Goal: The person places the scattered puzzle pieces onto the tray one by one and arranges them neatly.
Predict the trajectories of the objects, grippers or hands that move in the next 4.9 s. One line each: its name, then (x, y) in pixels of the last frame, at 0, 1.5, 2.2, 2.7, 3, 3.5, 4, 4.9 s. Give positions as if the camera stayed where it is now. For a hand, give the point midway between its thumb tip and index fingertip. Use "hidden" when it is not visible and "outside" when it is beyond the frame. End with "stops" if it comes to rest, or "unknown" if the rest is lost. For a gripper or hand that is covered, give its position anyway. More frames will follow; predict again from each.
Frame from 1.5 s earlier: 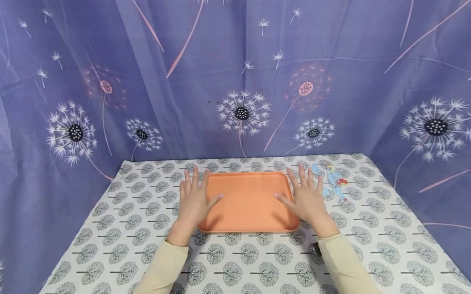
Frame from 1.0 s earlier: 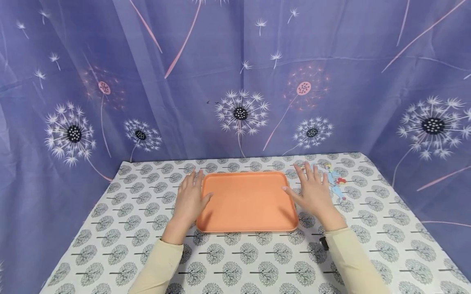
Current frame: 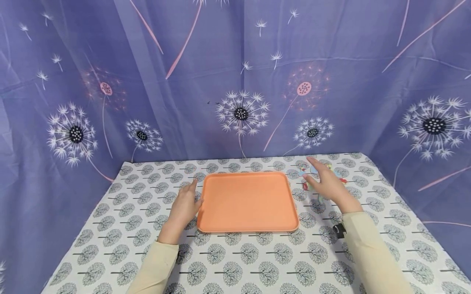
green and red puzzle piece: (306, 186) (306, 186) (306, 186) (308, 185) (308, 184) (310, 184) (312, 185) (299, 174)
left hand: (201, 190) (201, 194) (203, 199) stops
right hand: (308, 165) (316, 176) (313, 182) (311, 182) (311, 183) (313, 184) (315, 183) (304, 173)

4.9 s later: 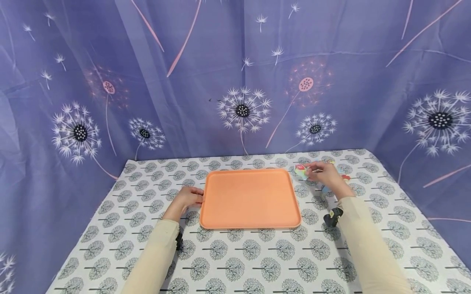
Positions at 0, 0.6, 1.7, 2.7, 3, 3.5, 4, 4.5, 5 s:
green and red puzzle piece: (301, 171) (288, 167) (250, 158) (223, 174) (220, 177) (216, 181) stops
right hand: (307, 170) (294, 165) (256, 157) (227, 172) (224, 176) (220, 179) (220, 179) (221, 179) (225, 174)

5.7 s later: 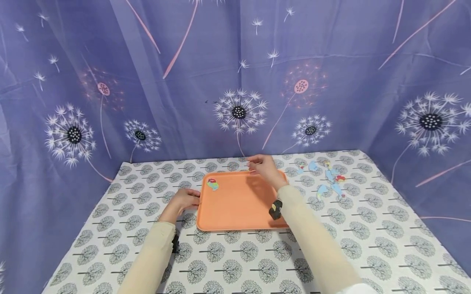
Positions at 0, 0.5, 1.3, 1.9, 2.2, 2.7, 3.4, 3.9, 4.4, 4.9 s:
curved blue and green puzzle piece: (322, 191) (322, 191) (322, 191) (322, 191) (322, 191) (321, 191) (319, 188) (307, 179) (287, 174) (263, 172)
right hand: (250, 162) (282, 160) (315, 168) (327, 181) (326, 186) (324, 191) (322, 187) (310, 177) (291, 172) (267, 170)

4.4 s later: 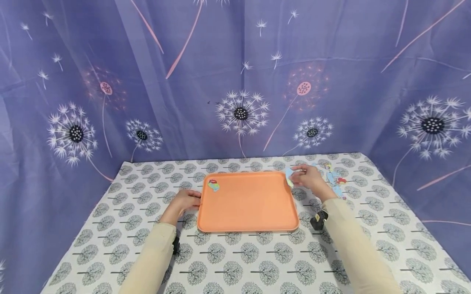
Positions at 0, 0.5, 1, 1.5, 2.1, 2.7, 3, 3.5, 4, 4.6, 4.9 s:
curved blue and green puzzle piece: (288, 176) (264, 173) (237, 174) (225, 181) stops
right hand: (293, 174) (268, 171) (242, 172) (228, 179) (227, 181) (234, 178) (250, 171) (277, 160) (302, 156) (307, 167) (307, 168)

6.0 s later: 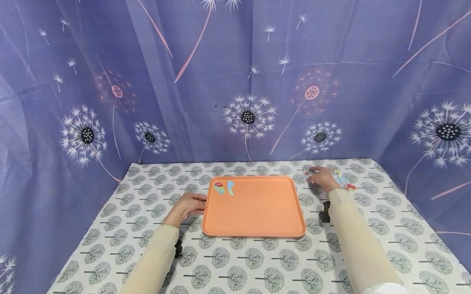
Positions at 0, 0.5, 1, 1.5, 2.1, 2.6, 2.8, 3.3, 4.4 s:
blue puzzle piece with cartoon figure: (310, 174) (309, 173) (308, 172) (307, 173) (292, 170) (264, 175) (256, 177) (241, 185) (240, 188)
right hand: (311, 174) (309, 171) (310, 170) (311, 168) (297, 165) (269, 170) (260, 173) (246, 180) (243, 184)

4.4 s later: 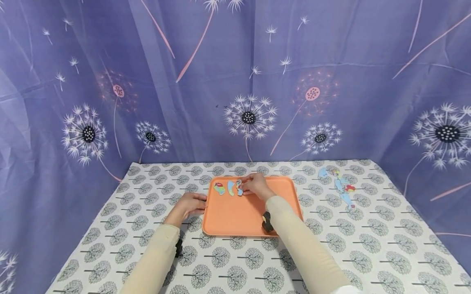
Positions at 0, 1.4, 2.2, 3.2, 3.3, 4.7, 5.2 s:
blue puzzle piece with pink tip: (347, 200) (347, 200) (347, 200) (347, 200) (347, 200) (347, 197) (336, 189)
right hand: (243, 184) (267, 171) (318, 170) (354, 194) (353, 196) (352, 194) (342, 185)

